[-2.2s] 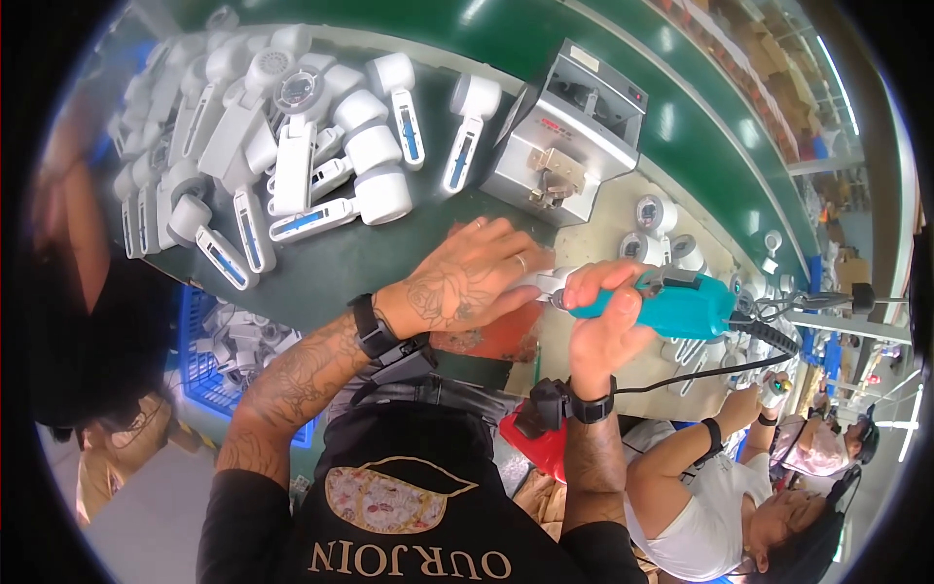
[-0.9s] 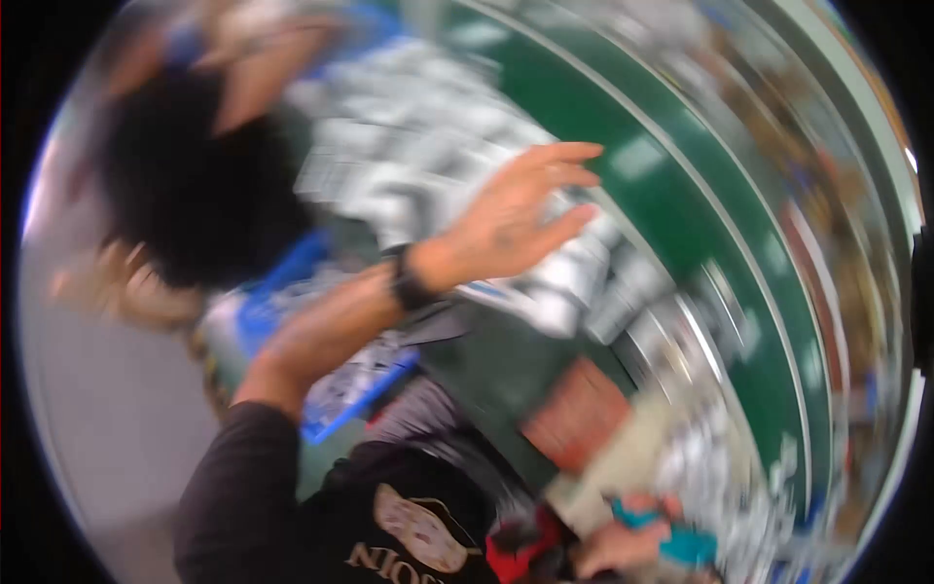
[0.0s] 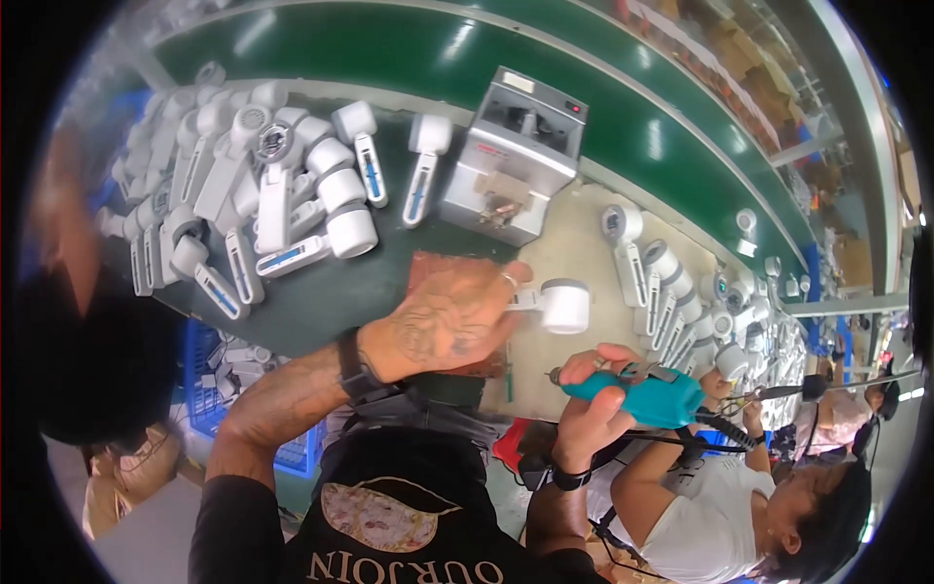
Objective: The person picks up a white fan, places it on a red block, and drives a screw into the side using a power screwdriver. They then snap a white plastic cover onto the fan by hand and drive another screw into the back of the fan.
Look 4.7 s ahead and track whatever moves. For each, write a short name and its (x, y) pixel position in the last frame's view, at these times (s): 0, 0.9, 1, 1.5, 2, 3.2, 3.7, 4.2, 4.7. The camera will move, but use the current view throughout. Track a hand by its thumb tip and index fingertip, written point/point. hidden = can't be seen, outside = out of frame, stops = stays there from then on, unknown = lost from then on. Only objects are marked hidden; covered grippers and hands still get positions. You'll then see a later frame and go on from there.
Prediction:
teal power screwdriver: (642, 396) (581, 179) (616, 232) (605, 263) (611, 239) (607, 295) (621, 305) (609, 307) (556, 261)
white handheld fan: (543, 302) (506, 303) (512, 302) (509, 307) (515, 305) (507, 302) (512, 301) (508, 304) (470, 294)
left hand: (506, 316)/(523, 279) (489, 319)/(499, 279) (493, 322)/(502, 279) (494, 324)/(501, 285) (496, 322)/(505, 281) (485, 316)/(502, 280) (485, 313)/(505, 277) (482, 319)/(501, 282) (479, 308)/(490, 270)
right hand: (615, 396)/(606, 346) (545, 163)/(531, 169) (573, 205)/(553, 203) (567, 249)/(556, 241) (579, 220)/(560, 216) (570, 287)/(560, 272) (606, 303)/(577, 270) (577, 300)/(561, 280) (516, 270)/(517, 261)

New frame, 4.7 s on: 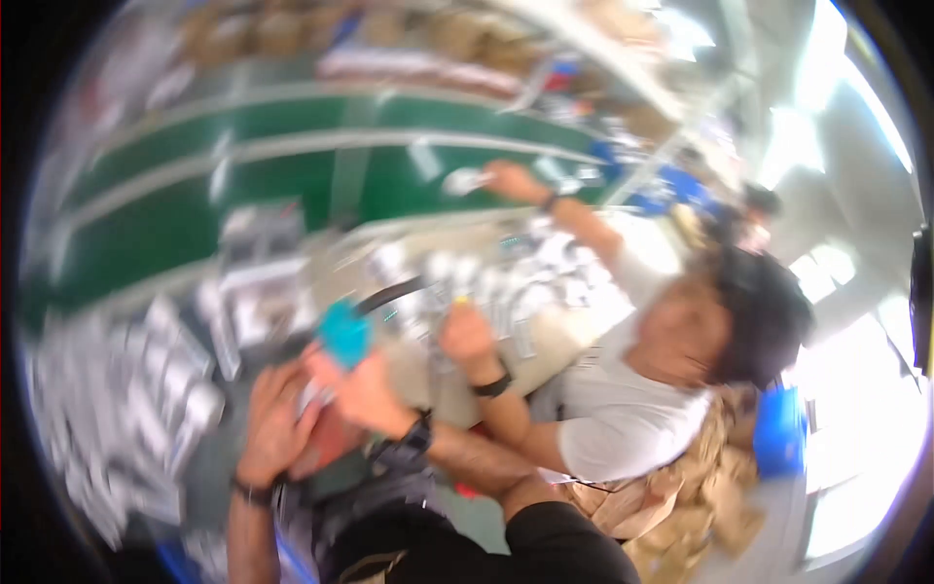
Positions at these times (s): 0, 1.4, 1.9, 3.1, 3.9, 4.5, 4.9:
teal power screwdriver: (340, 337) (381, 386) (418, 368) (479, 380) (468, 353) (307, 250) (354, 292)
white handheld fan: (314, 397) (185, 395) (106, 506) hidden hidden hidden hidden
white handheld fan: hidden (417, 320) (417, 320) (417, 320) (350, 369) (331, 391) (345, 377)
left hand: (318, 405)/(307, 373) (169, 423)/(161, 402) (117, 522)/(116, 507) (331, 384)/(327, 346) (346, 386)/(335, 350) (342, 399)/(329, 366) (341, 398)/(329, 362)
right hand: (316, 364)/(314, 356) (364, 417)/(363, 398) (383, 382)/(378, 360) (448, 394)/(446, 358) (468, 365)/(428, 333) (277, 253)/(278, 258) (327, 299)/(317, 288)

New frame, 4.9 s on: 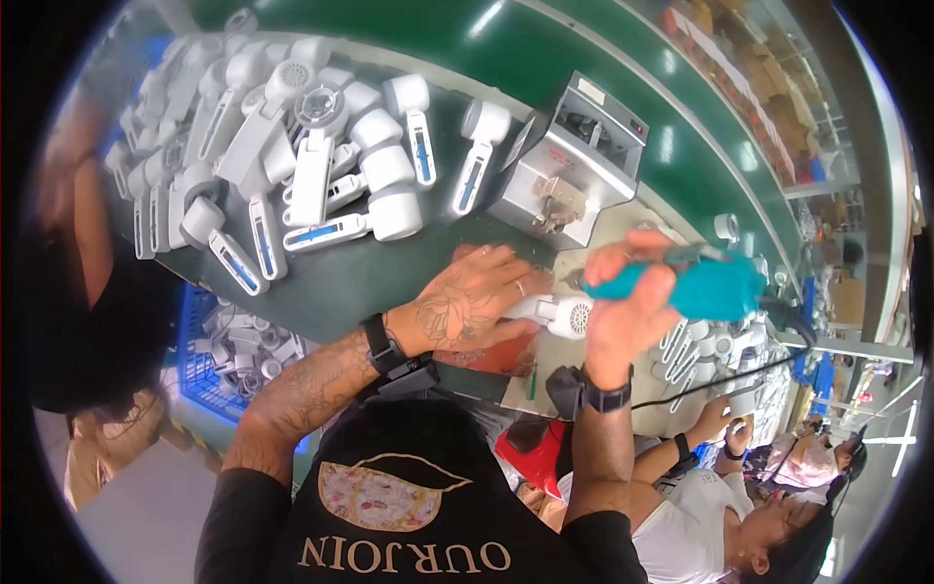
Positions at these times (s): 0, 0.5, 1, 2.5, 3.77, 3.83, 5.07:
teal power screwdriver: (682, 286) (655, 298) (646, 271) (653, 333) (709, 332) (710, 328) (695, 359)
left hand: (522, 324)/(544, 285) (525, 329)/(539, 289) (525, 326)/(538, 286) (524, 318)/(537, 283) (517, 312)/(537, 287) (517, 312)/(537, 287) (545, 285)/(553, 277)
right hand: (663, 273)/(634, 236) (632, 285)/(610, 261) (630, 252)/(603, 247) (663, 333)/(624, 284) (767, 351)/(746, 287) (762, 338)/(737, 275) (731, 373)/(716, 307)

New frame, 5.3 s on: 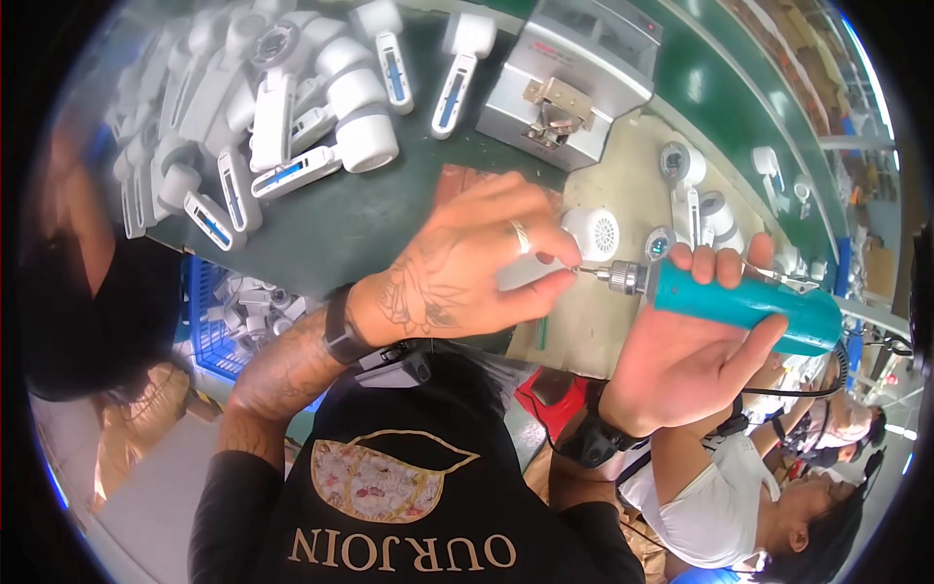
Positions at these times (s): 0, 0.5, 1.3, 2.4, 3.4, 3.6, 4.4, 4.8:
teal power screwdriver: (733, 304) (724, 301) (725, 312) (779, 305) (696, 354) (682, 400) (723, 393) (749, 184)
white handheld fan: (563, 245) (563, 245) (563, 245) (544, 256) hidden hidden hidden hidden
white handheld fan: (657, 248) (657, 248) (657, 248) (657, 248) (657, 248) (657, 248) (640, 271) (555, 246)
left hand: (550, 273)/(565, 256) (553, 283)/(560, 266) (553, 295)/(564, 279) (493, 273)/(524, 242) (101, 145)/(99, 137) (425, 130)/(441, 95) (606, 280)/(614, 253) (541, 251)/(547, 218)
right hand: (783, 331)/(763, 237) (776, 326)/(751, 230) (777, 338)/(754, 240) (839, 381)/(801, 210) (698, 364)/(681, 292) (665, 414)/(658, 337) (733, 414)/(705, 332) (777, 179)/(696, 114)

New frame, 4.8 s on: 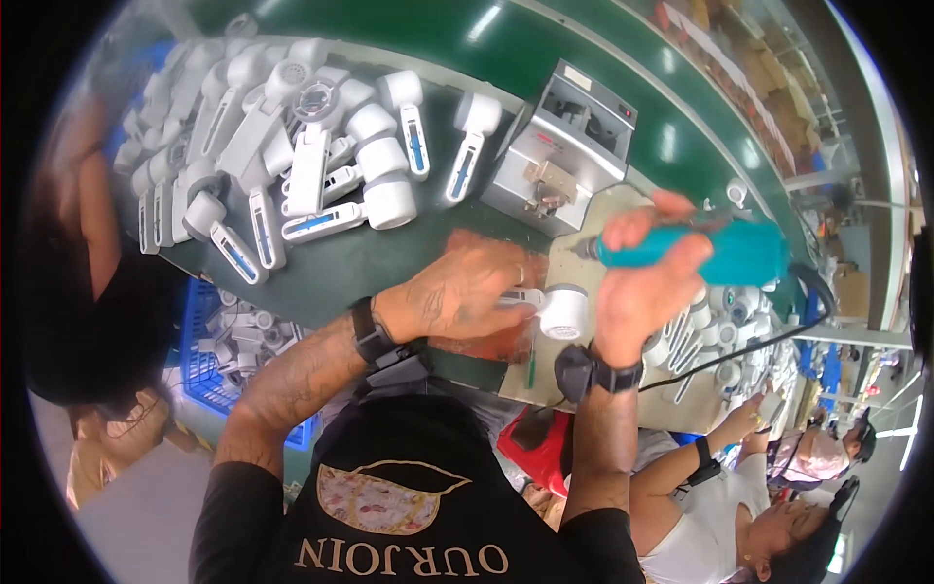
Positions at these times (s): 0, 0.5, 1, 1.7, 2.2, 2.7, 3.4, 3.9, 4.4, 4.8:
teal power screwdriver: (693, 250) (643, 176) (661, 280) (648, 285) (645, 175) (669, 309) (644, 316) (691, 396) (658, 421) (670, 478)
white handheld fan: (539, 304) (521, 303) (539, 303) (535, 303) (520, 302) (540, 301) (535, 301) (519, 333) (126, 170) hidden
left hand: (526, 308)/(531, 281) (524, 322)/(536, 287) (520, 318)/(528, 288) (529, 319)/(528, 287) (524, 319)/(538, 276) (522, 306)/(538, 271) (516, 306)/(535, 279) (480, 342)/(488, 323) (137, 170)/(136, 165) (572, 332)/(587, 302)
right hand: (713, 245)/(656, 196) (619, 155)/(593, 153) (650, 282)/(617, 238) (625, 276)/(602, 262) (619, 145)/(596, 148) (659, 305)/(625, 262) (621, 311)/(601, 292) (717, 410)/(681, 356) (657, 427)/(633, 369) (641, 503)/(632, 435)

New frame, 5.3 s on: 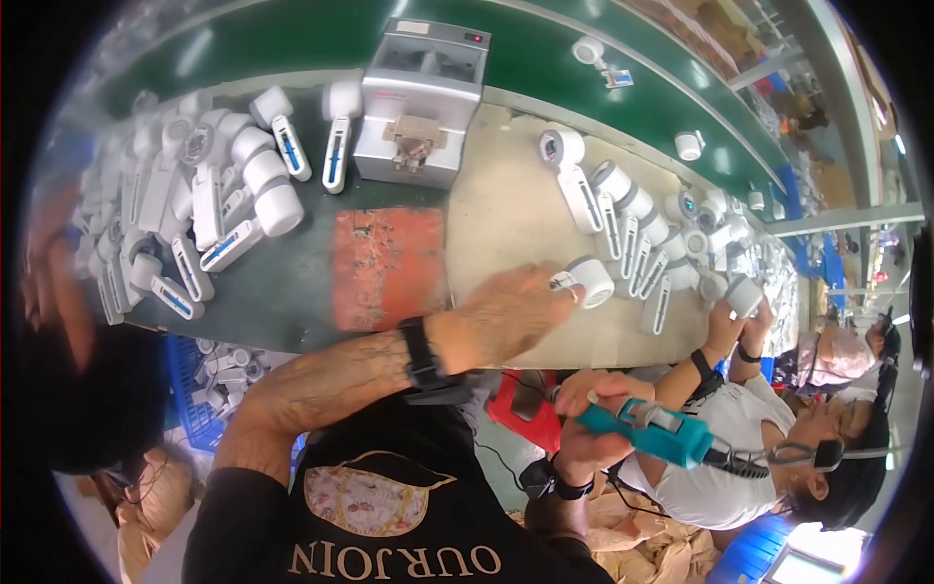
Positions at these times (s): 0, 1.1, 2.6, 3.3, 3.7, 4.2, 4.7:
teal power screwdriver: (648, 431) (548, 262) (466, 224) stops
white handheld fan: (572, 286) (369, 281) (354, 306) (371, 302) (375, 305) (363, 303) (359, 297)
white plastic cover: hidden hidden (451, 371) (467, 353) (484, 350) (408, 354) (413, 340)
left hand: (559, 327)/(576, 291) (370, 301)/(391, 295) (371, 314)/(418, 302) (384, 311)/(433, 299) (417, 348)/(434, 307) (373, 314)/(424, 303) (363, 311)/(416, 302)
right hand: (616, 458)/(603, 379) (494, 273)/(539, 227) (410, 384)/(495, 311) (442, 341)/(454, 303) (449, 349)/(463, 304) (398, 354)/(414, 303) (398, 345)/(414, 293)

